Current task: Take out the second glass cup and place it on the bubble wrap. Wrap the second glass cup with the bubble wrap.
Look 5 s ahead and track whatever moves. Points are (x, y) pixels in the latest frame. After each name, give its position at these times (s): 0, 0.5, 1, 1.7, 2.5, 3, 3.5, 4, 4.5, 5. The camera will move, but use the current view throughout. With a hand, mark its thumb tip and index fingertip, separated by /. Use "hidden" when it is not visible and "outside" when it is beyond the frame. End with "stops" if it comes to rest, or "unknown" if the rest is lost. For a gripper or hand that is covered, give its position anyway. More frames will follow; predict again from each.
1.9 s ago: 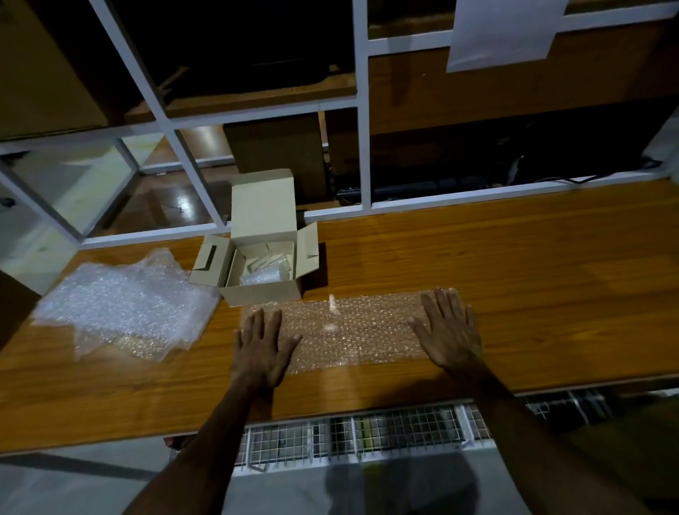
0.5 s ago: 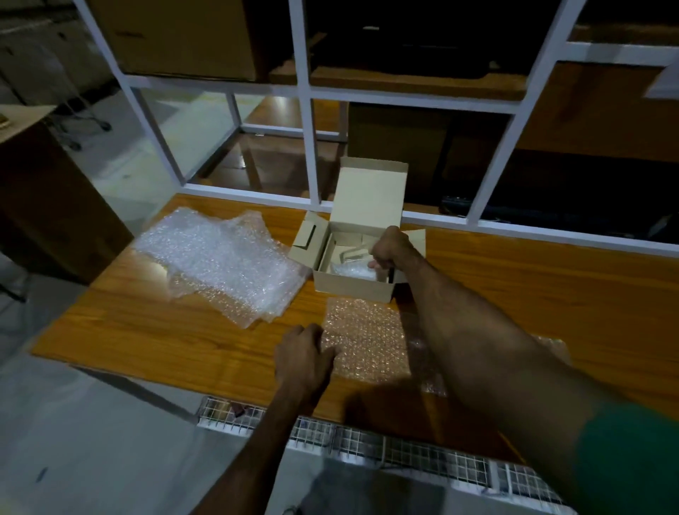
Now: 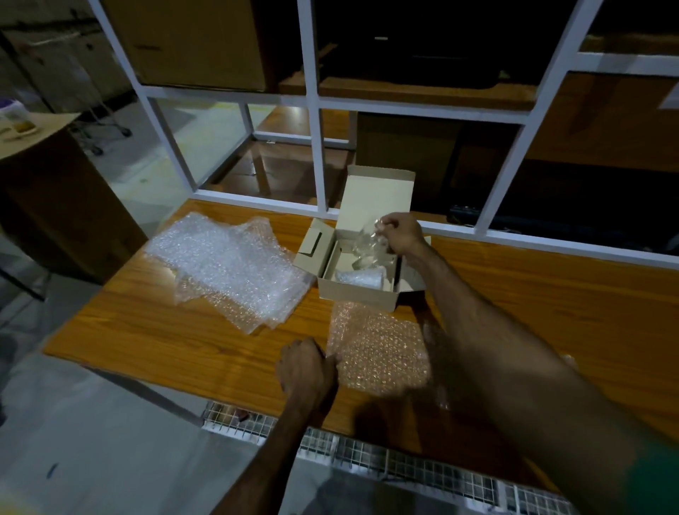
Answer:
bubble wrap sheet: (419, 359) (419, 359) (460, 371) (458, 371) (466, 378) (482, 377) (500, 378) (506, 375) (512, 374) (519, 379)
clear glass cup: (370, 243) (368, 333) (347, 355) (349, 351) (354, 348) hidden hidden hidden hidden hidden
left hand: (344, 353)/(321, 363) (334, 347)/(329, 360) (325, 357)/(314, 337) (333, 357)/(330, 346) (363, 355)/(341, 344) unknown
right hand: (382, 229)/(377, 230) (367, 301)/(359, 309) (345, 326)/(340, 336) (352, 323)/(345, 329) (368, 329)/(363, 316) (411, 367)/(401, 359) (427, 375)/(412, 366) (434, 383)/(424, 371) (460, 389)/(448, 385) (478, 403)/(470, 396)

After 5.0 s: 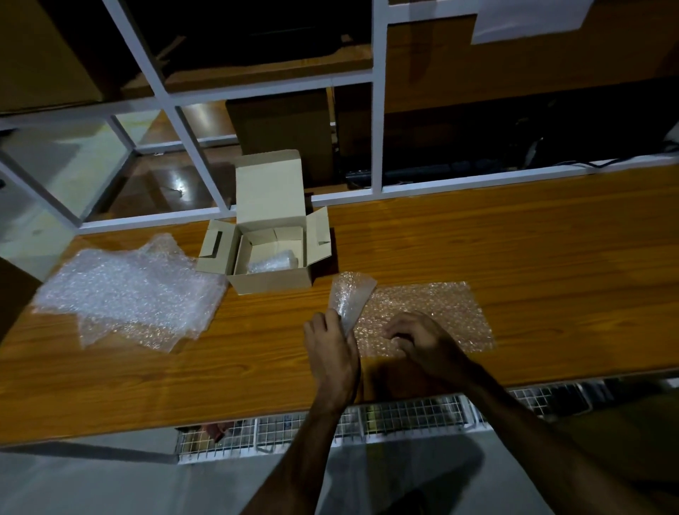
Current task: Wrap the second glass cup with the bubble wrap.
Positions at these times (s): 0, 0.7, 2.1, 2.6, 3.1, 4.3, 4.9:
bubble wrap sheet: (408, 308) (411, 308) (421, 320) (419, 316) (408, 318) (400, 270) (372, 277)
left hand: (351, 335)/(340, 321) (367, 332)/(352, 316) (393, 349)/(376, 321) (394, 338)/(386, 330) (403, 342)/(395, 305) (397, 310)/(378, 265) (374, 290)/(352, 251)
right hand: (398, 341)/(390, 337) (402, 342)/(397, 341) (438, 362)/(436, 335) (447, 328)/(448, 338) (434, 294)/(429, 293) (397, 243)/(436, 183) (393, 239)/(380, 248)

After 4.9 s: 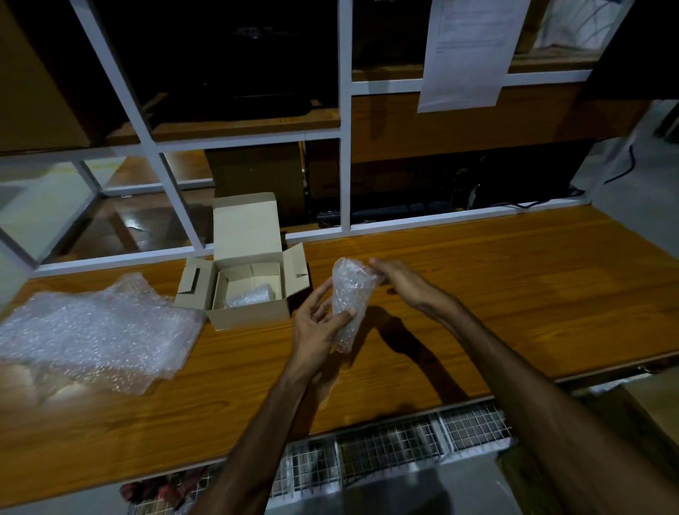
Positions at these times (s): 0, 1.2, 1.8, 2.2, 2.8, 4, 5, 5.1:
bubble wrap sheet: (351, 301) (341, 308) (342, 309) (331, 305) (333, 307) (329, 300) (332, 287) (330, 287)
left hand: (354, 312)/(333, 278) (342, 316)/(327, 274) (341, 315)/(330, 274) (330, 305)/(320, 272) (331, 305)/(323, 273) (327, 295)/(323, 267) (330, 284)/(329, 255) (331, 283)/(327, 253)
right hand: (368, 266)/(356, 275) (361, 283)/(340, 273) (347, 278)/(339, 274) (336, 264)/(329, 271) (326, 285)/(331, 279) (339, 270)/(336, 271) (331, 265)/(335, 252) (331, 263)/(335, 251)

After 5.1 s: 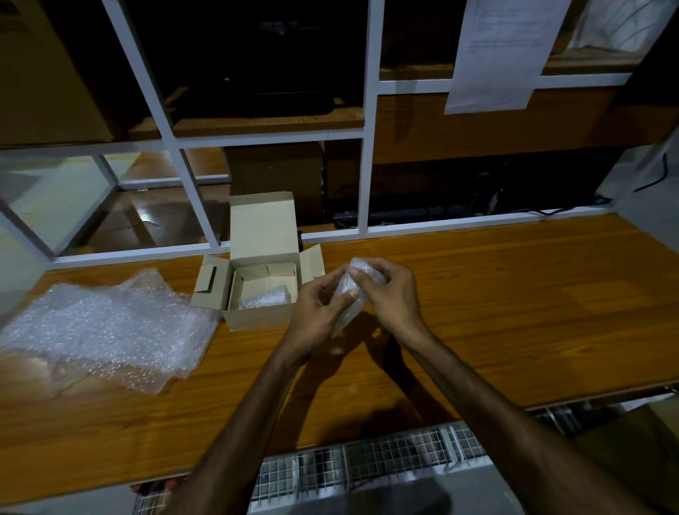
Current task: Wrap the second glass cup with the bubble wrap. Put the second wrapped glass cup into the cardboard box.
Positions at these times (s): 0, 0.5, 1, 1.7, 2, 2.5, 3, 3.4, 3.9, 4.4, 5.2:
bubble wrap sheet: (353, 294) (349, 276) (336, 281) (323, 292) (303, 297) (258, 273) (249, 259) (259, 254) (257, 265) (263, 276) (265, 284)
left hand: (355, 290)/(352, 260) (332, 290)/(321, 274) (302, 287)/(301, 277) (312, 299)/(289, 286) (299, 296)/(272, 280) (259, 269)/(234, 254) (254, 267)/(240, 227) (266, 252)/(237, 217) (247, 276)/(240, 251) (262, 286)/(251, 262) (253, 300)/(254, 271)
right hand: (355, 270)/(359, 257) (368, 255)/(374, 249) (358, 265)/(364, 256) (338, 285)/(350, 280) (313, 299)/(329, 294) (255, 283)/(270, 285) (240, 253)/(250, 233) (263, 241)/(264, 240) (271, 249)/(274, 258) (284, 275)/(284, 271) (275, 285)/(280, 274)

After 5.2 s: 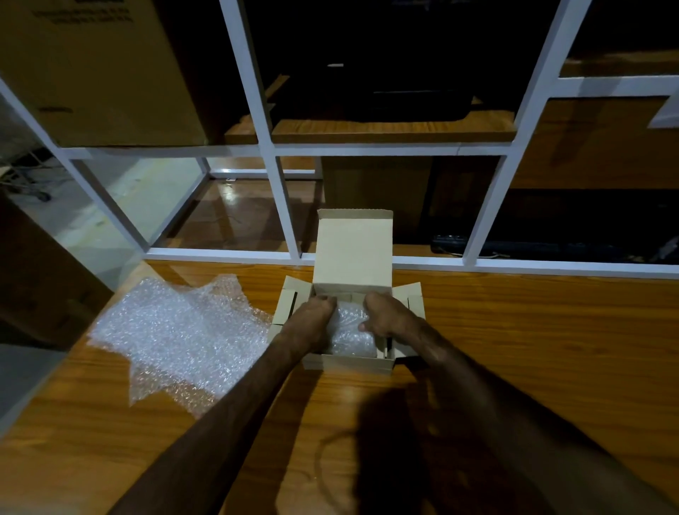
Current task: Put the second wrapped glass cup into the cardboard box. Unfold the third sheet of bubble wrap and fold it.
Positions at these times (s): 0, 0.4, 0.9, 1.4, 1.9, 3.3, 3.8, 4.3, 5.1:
bubble wrap sheet: (182, 337) (182, 337) (182, 337) (194, 340) (199, 338) (386, 400) (422, 432) stops
left hand: (333, 337)/(337, 302) (335, 339)/(335, 298) (301, 325)/(305, 308) (234, 417)/(229, 380) (209, 400)/(220, 390) (282, 472)/(278, 433) outside/(353, 443) (422, 462)/(392, 411) (343, 484)/(311, 509)
right hand: (361, 325)/(366, 311) (365, 320)/(368, 310) (381, 302)/(374, 294) (268, 364)/(259, 367) (241, 380)/(265, 357) (516, 415)/(502, 406) (580, 459)/(588, 430) (460, 453)/(463, 406) (585, 494)/(572, 475)

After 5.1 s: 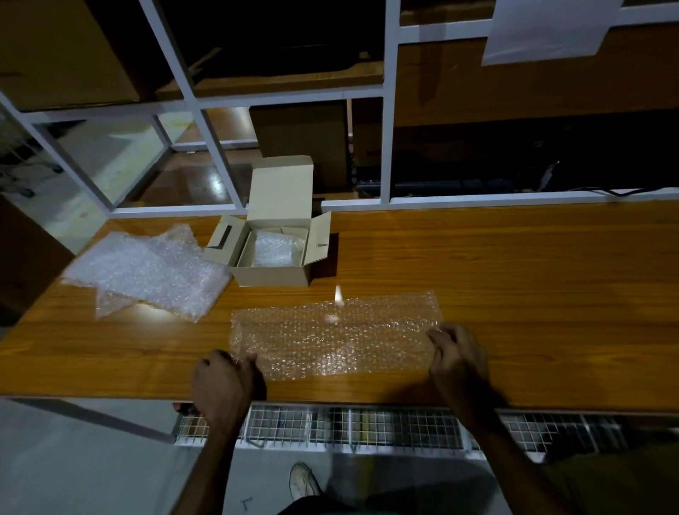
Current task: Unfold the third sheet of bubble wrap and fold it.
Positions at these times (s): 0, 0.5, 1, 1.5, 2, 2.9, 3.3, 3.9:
bubble wrap sheet: (337, 337) (343, 337) (390, 326) (393, 329) (383, 329) (393, 329) (413, 320) (408, 328)
left hand: (259, 355)/(235, 375) (246, 344)/(245, 351) (387, 316)/(393, 321) (373, 336)/(382, 331) (355, 345)/(348, 326) (349, 317)/(352, 322) (450, 350)/(429, 365) (407, 350)/(393, 328)
right hand: (441, 349)/(433, 338) (449, 347)/(452, 333) (438, 347)/(457, 330) (464, 342)/(458, 337) (393, 335)/(397, 309) (433, 351)/(441, 347) (439, 351)/(444, 348) (406, 329)/(390, 309)

